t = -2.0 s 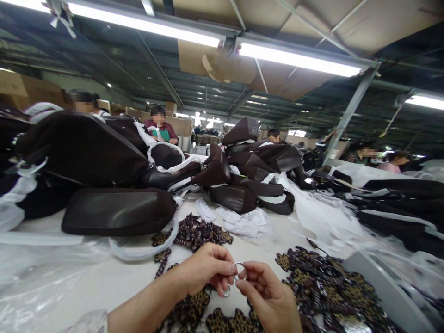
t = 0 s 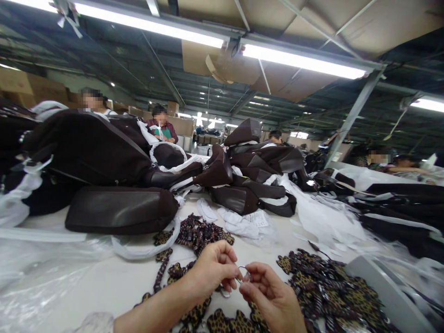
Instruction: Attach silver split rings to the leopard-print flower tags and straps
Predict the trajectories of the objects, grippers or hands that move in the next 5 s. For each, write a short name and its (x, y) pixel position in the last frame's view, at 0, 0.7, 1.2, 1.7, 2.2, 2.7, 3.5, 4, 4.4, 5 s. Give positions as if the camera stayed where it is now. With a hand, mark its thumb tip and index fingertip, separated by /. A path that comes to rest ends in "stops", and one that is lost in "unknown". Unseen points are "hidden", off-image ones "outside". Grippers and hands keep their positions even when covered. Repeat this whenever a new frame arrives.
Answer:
silver split ring: (243, 276) (245, 281) (239, 285) (244, 274) (251, 275) (249, 281) (233, 289) (237, 278) (350, 258) hidden
leopard-print flower tag: hidden hidden hidden hidden hidden (212, 268) (228, 253) (230, 256) (325, 247) hidden
dark brown braided strap: hidden (220, 286) (235, 275) (232, 284) (247, 298) (245, 302) (231, 312) (234, 300) (332, 274) hidden
left hand: (241, 274)/(234, 261) (215, 283)/(221, 282) (229, 283)/(243, 283) (230, 287)/(247, 267) (201, 306)/(213, 296) (210, 270)/(209, 258) (235, 256)/(224, 245) (236, 257)/(224, 246) (218, 256)/(221, 251) (214, 263)/(219, 267)
right hand: (242, 282)/(244, 274) (246, 284)/(249, 283) (239, 287)/(243, 290) (247, 275)/(252, 279) (250, 282)/(256, 282) (251, 286)/(255, 288) (236, 293)/(241, 296) (240, 279)/(243, 284) (339, 266)/(359, 262) (231, 298)/(227, 292)

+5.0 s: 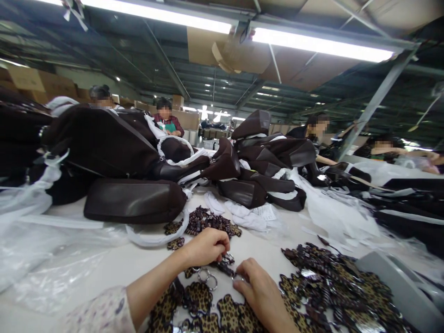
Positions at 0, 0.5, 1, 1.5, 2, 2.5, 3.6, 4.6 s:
silver split ring: (238, 279) (245, 269) (246, 266) (250, 270) (260, 268) (259, 268) (264, 272) (248, 282)
leopard-print flower tag: hidden hidden hidden hidden hidden hidden (232, 289) (231, 269)
left hand: (223, 252)/(228, 255) (242, 274)/(240, 273) (247, 274)/(240, 273) (235, 265)/(234, 269) (227, 287)/(231, 275) (226, 251)/(227, 258) (228, 291)/(228, 289) (228, 264)/(226, 255)
right hand: (240, 284)/(236, 279) (243, 263)/(254, 274) (244, 276)/(244, 262) (246, 277)/(250, 272) (257, 272)/(261, 270) (258, 271)/(261, 272) (260, 276)/(262, 274) (245, 290)/(246, 284)

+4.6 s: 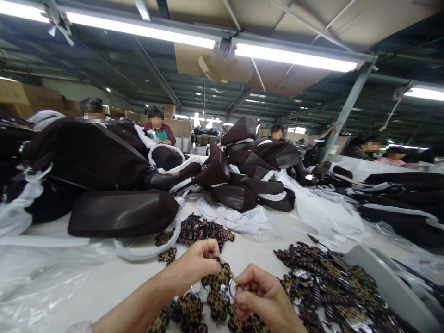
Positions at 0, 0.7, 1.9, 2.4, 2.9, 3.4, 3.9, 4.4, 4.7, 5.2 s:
silver split ring: (234, 287) (236, 276) (247, 275) (244, 276) (242, 276) (240, 277) (246, 269) (267, 266) (279, 264) (279, 264)
silver split ring: hidden hidden hidden hidden hidden hidden hidden (215, 275) (215, 275) (224, 278)
leopard-print flower tag: (221, 276) (217, 268) (235, 295) (237, 299) (238, 304) (240, 310) (238, 299) (260, 266) (270, 251) (270, 251)
dark brown braided strap: hidden hidden (208, 260) (230, 250) (232, 260) (235, 273) (238, 280) hidden hidden hidden
left hand: (218, 271)/(216, 262) (224, 270)/(218, 258) (214, 248)/(227, 243) (223, 255)/(218, 267) (237, 260)/(239, 266) (236, 273)/(247, 282) (231, 283)/(250, 268) (207, 250)/(216, 254) (204, 266)/(213, 272) (207, 269)/(218, 275)
right hand: (234, 297)/(236, 291) (236, 275)/(240, 276) (246, 280)/(248, 282) unknown

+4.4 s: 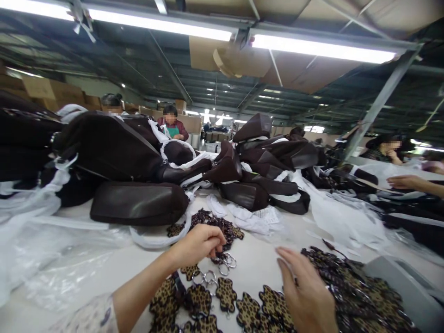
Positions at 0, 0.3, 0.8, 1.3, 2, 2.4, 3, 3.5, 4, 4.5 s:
silver split ring: (280, 266) (293, 265) stops
silver split ring: (224, 269) (224, 269) (233, 273) (238, 271) (241, 265) (241, 269) (245, 271) (247, 267) (247, 270) (248, 271)
leopard-print flower tag: (272, 265) (283, 252) stops
left hand: (218, 244)/(227, 249) (213, 259)/(222, 267) (216, 263)/(227, 270) (237, 270)/(236, 274) (244, 259)/(236, 264) (246, 263)/(239, 270) (245, 273)/(242, 269) (244, 270)/(245, 266) (247, 269)/(242, 269) (249, 272)/(243, 272)
right hand: (284, 263)/(278, 252) (233, 277)/(221, 278) (240, 280)/(233, 285) (240, 263)/(237, 275) (246, 275)/(242, 259) (242, 280)/(242, 266) (242, 280)/(243, 267) (250, 268)/(249, 284) (247, 274)/(246, 269) (249, 274)/(247, 270)

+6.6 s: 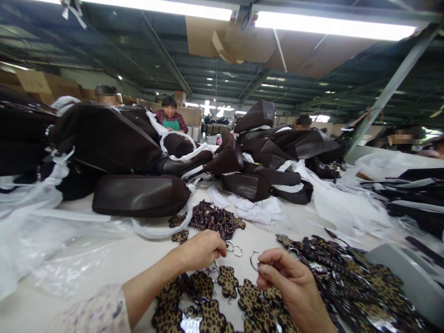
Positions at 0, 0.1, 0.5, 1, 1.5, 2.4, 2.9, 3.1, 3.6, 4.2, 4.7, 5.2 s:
silver split ring: (255, 261) (257, 261) (254, 264) (252, 264) (246, 273) (237, 274) (235, 270) (237, 268) (251, 256) (245, 266) (243, 268) (254, 254)
leopard-print flower tag: (228, 281) (228, 281) (229, 288) (226, 272) (224, 252) (230, 251) (229, 253) (229, 252) (260, 294) (238, 289) (245, 295) (250, 273)
dark brown braided strap: hidden hidden hidden hidden hidden hidden hidden hidden (219, 241) (245, 251) (242, 256) (244, 262)
left hand: (221, 256)/(229, 262) (226, 264)/(233, 267) (223, 290)/(235, 287) (226, 287)/(228, 278) (234, 261)/(240, 262) (228, 262)/(247, 248) (227, 264)/(247, 266) (227, 264)/(246, 266) (216, 236)/(227, 235) (245, 250)/(253, 255) (239, 257)/(250, 264) (240, 266)/(259, 252)
right hand: (258, 265)/(259, 265) (258, 265)/(260, 266) (254, 266)/(256, 268) (253, 267)/(255, 269) (245, 274)/(248, 277) (238, 275)/(241, 275) (236, 268)/(239, 273) (238, 262)/(241, 269) (253, 255)/(255, 262) (245, 262)/(250, 272) (243, 262)/(249, 273) (262, 249)/(265, 255)

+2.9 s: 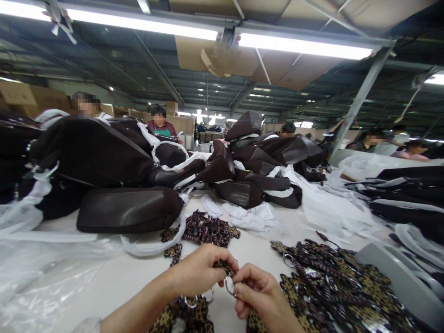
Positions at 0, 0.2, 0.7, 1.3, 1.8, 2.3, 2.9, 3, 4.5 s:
silver split ring: (231, 284) (232, 282) (246, 267) (241, 278) (239, 281) (249, 265) (287, 262) stops
silver split ring: (233, 263) (233, 263) (233, 263) (233, 263) (233, 263) (233, 263) (233, 263) (232, 264) (238, 276)
leopard-print flower tag: (223, 266) (223, 266) (256, 309) (234, 305) (241, 311) (246, 286) (278, 248) stops
dark brown braided strap: hidden hidden (214, 254) (239, 263) (236, 269) (238, 275) hidden hidden hidden
left hand: (222, 278)/(241, 279) (222, 279)/(240, 279) (210, 248)/(221, 247) (239, 262)/(247, 267) (233, 270)/(245, 276) (234, 280)/(253, 263) (224, 260)/(233, 266) (224, 259)/(234, 264) (242, 271)/(233, 274)
right hand: (230, 283)/(234, 287) (232, 276)/(236, 283) (247, 267)/(249, 274) (239, 275)/(245, 285) (237, 276)/(244, 287) (255, 260)/(259, 266) (246, 271)/(233, 265) (239, 272)/(230, 272) (240, 275)/(240, 278)

